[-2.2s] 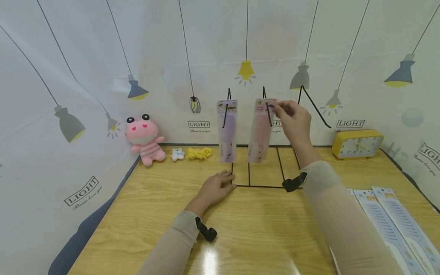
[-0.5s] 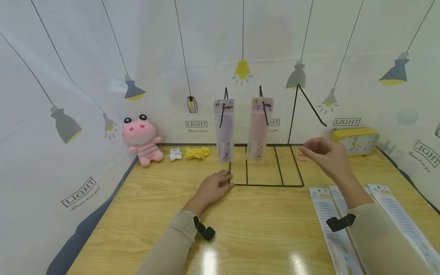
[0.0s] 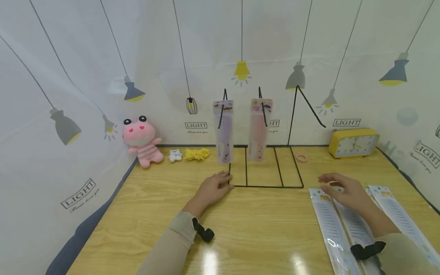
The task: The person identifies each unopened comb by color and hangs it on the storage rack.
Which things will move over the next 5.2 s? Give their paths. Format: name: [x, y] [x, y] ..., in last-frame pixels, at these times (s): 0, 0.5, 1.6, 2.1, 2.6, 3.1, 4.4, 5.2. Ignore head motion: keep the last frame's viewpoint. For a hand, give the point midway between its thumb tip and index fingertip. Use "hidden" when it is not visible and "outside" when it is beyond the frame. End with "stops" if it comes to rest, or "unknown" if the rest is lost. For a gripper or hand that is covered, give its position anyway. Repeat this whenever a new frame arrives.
blue packaged comb: [331, 231] [331, 231] [330, 229] [331, 228] [330, 223] [331, 197] [315, 162] [309, 153]
right hand: [314, 180] [316, 193] [321, 182] [323, 181] [327, 176] [334, 154] [326, 130] [317, 121]

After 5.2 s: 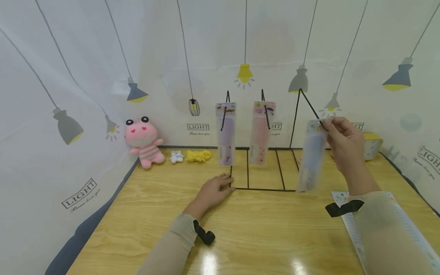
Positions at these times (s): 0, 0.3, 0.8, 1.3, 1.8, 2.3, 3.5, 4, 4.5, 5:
blue packaged comb: [312, 156] [308, 145] [304, 136] stops
right hand: [320, 125] [314, 116] [310, 108] [311, 111] [319, 111] [324, 125] [336, 171] [334, 187] [335, 189] [338, 187]

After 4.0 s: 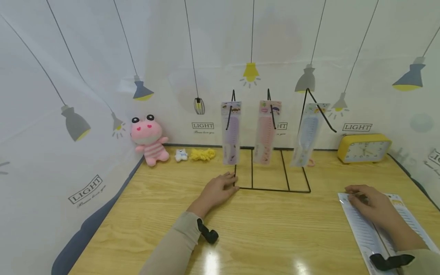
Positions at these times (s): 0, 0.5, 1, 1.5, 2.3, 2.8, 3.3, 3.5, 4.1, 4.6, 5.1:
blue packaged comb: [364, 233] [364, 233] [365, 232] [369, 233] [365, 233] [369, 230] [374, 224] [376, 221] [359, 198] [340, 175] [331, 168]
right hand: [341, 189] [341, 190] [344, 188] [353, 188] [341, 190] [348, 185] unknown

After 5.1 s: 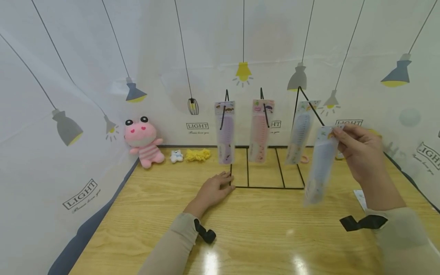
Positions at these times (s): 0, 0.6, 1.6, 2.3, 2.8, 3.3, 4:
blue packaged comb: [321, 165] [318, 163] [311, 153] [304, 136] stops
right hand: [331, 132] [328, 132] [318, 122] [309, 109] [310, 109] [311, 111] [339, 138]

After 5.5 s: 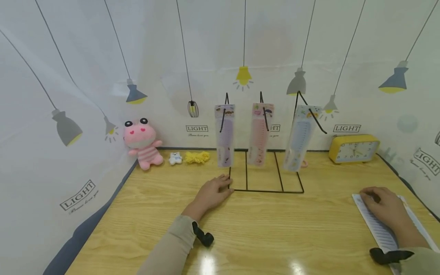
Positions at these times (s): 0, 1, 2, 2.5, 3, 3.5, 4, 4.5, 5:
blue packaged comb: [382, 231] [382, 231] [382, 230] [383, 230] [373, 216] [346, 192] [335, 176] [318, 168] [314, 162]
right hand: [354, 190] [364, 190] [365, 191] [365, 188] [358, 166] [347, 148] [340, 142] [332, 138] [326, 134]

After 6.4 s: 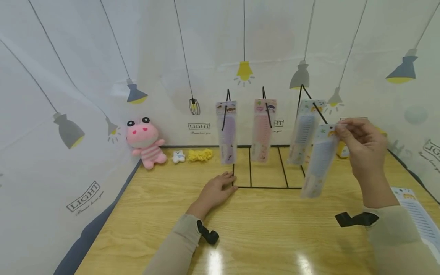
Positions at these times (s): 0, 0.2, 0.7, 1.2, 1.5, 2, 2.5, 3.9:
blue packaged comb: [320, 160] [321, 159] [315, 147] [310, 140] [309, 139] stops
right hand: [332, 127] [331, 127] [323, 119] [319, 109] [318, 109] [318, 108] [323, 116] [395, 190]

